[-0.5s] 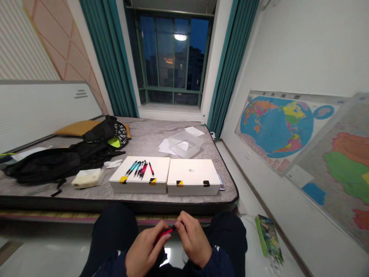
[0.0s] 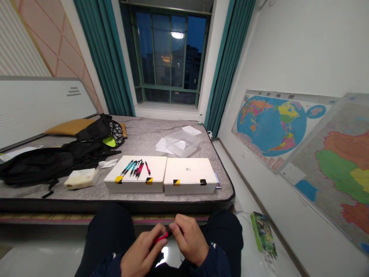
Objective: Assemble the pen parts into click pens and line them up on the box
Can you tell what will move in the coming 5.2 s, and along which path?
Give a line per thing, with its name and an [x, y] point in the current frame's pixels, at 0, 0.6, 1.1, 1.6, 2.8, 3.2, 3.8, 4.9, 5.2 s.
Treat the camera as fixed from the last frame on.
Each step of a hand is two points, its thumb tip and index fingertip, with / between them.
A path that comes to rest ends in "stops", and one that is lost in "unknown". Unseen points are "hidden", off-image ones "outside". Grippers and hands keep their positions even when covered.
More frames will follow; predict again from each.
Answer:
red click pen with black grip: [163, 237] [162, 226] [158, 220] [156, 214] [155, 213] [155, 193] [164, 185] [151, 198] [150, 199]
small black pen part: hidden hidden hidden [161, 210] hidden hidden hidden [167, 161] [160, 165]
left hand: [165, 240]/[166, 241] [161, 225]/[163, 234] [157, 218]/[160, 227] [158, 211]/[160, 221] [155, 204]/[160, 221] [164, 191]/[163, 195] [168, 182]/[170, 187] [156, 193]/[159, 200] [155, 194]/[158, 201]
right hand: [171, 224]/[177, 236] [166, 219]/[168, 223] [162, 213]/[162, 217] [160, 208]/[160, 211] [173, 162]/[172, 163] [174, 162]/[173, 162] [173, 160]/[173, 160] [166, 161]/[165, 162] [161, 164]/[159, 166]

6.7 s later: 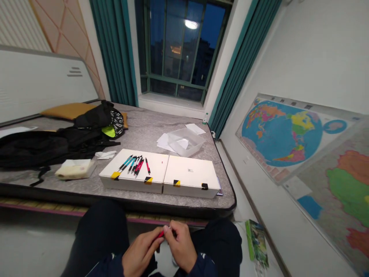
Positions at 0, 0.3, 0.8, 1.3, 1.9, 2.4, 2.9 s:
red click pen with black grip: [162, 233] [168, 230] [157, 230] [163, 237] [162, 241] stops
left hand: [163, 238]/[168, 238] [163, 240]/[166, 230] [161, 234]/[165, 231] [164, 243]/[166, 241] [162, 247]/[165, 241] [162, 242]/[166, 242] [163, 244]/[166, 241]
right hand: [165, 227]/[171, 241] [181, 217]/[181, 233] [169, 228]/[167, 244] [169, 232]/[171, 251] [168, 235]/[170, 250] [168, 239]/[165, 245] [167, 239]/[164, 241]

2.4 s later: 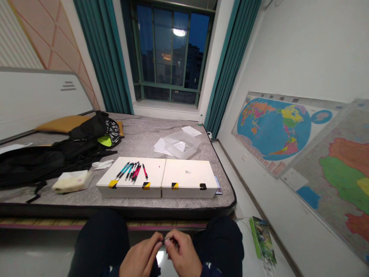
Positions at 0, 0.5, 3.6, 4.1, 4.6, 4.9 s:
red click pen with black grip: [161, 242] [161, 242] [145, 239] [149, 239] [148, 237] [145, 238]
clear plastic container: [182, 144] [182, 144] [182, 144] [182, 144] [196, 164] [195, 164]
left hand: [160, 244]/[165, 244] [162, 246]/[165, 243] [157, 228]/[150, 245] [161, 228]/[156, 245] [159, 228]/[156, 245] [157, 227]/[157, 242]

